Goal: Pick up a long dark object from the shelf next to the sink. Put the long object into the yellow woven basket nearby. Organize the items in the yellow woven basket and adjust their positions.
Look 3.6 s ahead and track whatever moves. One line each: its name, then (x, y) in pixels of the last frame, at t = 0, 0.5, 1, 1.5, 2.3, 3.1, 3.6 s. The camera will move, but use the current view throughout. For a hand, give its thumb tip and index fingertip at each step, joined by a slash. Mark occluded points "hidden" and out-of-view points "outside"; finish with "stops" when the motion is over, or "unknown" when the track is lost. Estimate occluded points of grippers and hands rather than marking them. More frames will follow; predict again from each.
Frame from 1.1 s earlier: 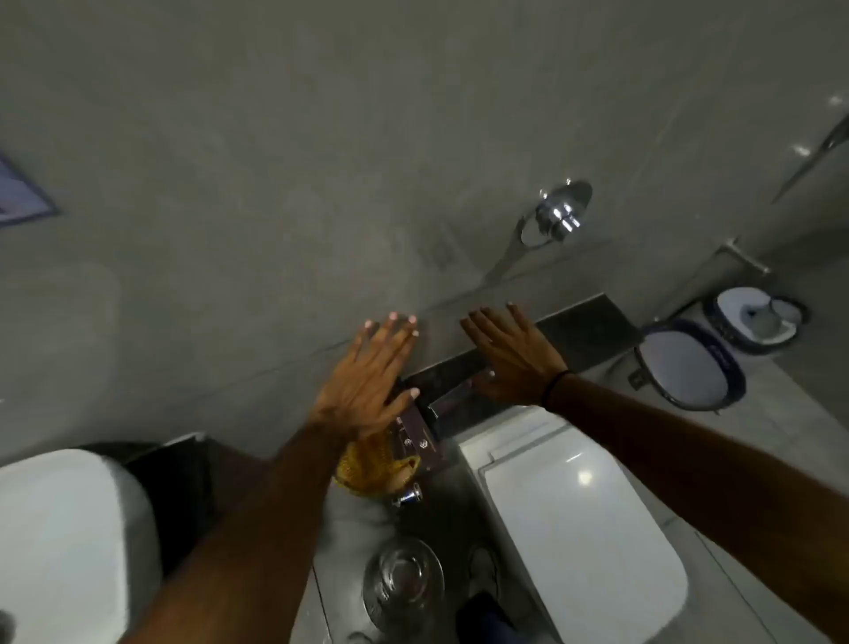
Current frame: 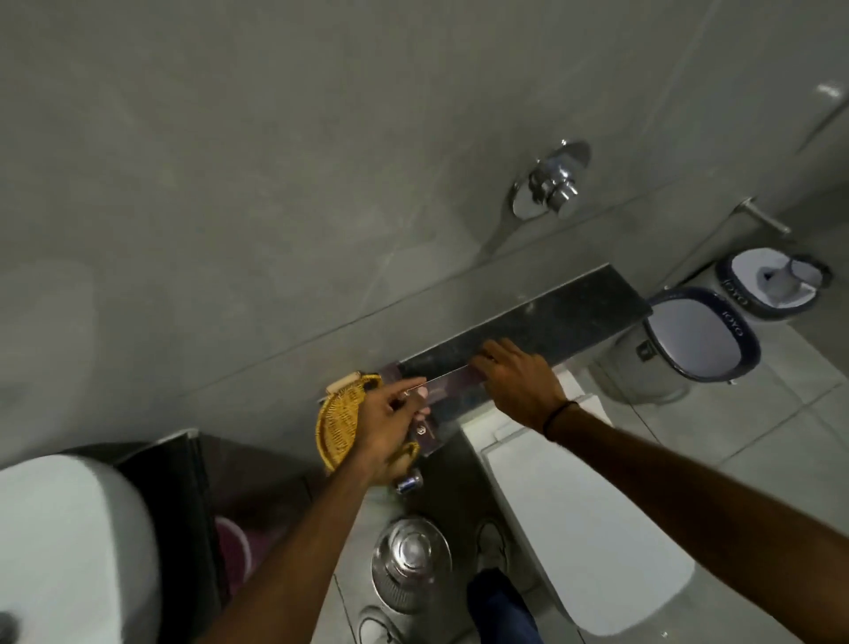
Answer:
long dark brown box: (454, 384) (352, 391) (263, 353) (375, 288) hidden (405, 553) (405, 553)
white toothbrush: hidden hidden hidden (246, 434) (278, 492) (365, 433) (359, 425)
small toothpaste tube: hidden hidden hidden (221, 485) hidden (324, 453) (340, 432)
left hand: (424, 394)/(427, 380) (273, 481)/(284, 453) (178, 445)/(222, 427) (166, 490)/(208, 490) (196, 496)/(220, 521) (318, 445)/(326, 460) (329, 432)/(329, 433)
right hand: (486, 381)/(476, 362) (315, 415)/(324, 414) (104, 472)/(142, 429) (291, 343)/(324, 324) (340, 519)/(363, 495) (379, 451)/(390, 449) (362, 433)/(373, 431)

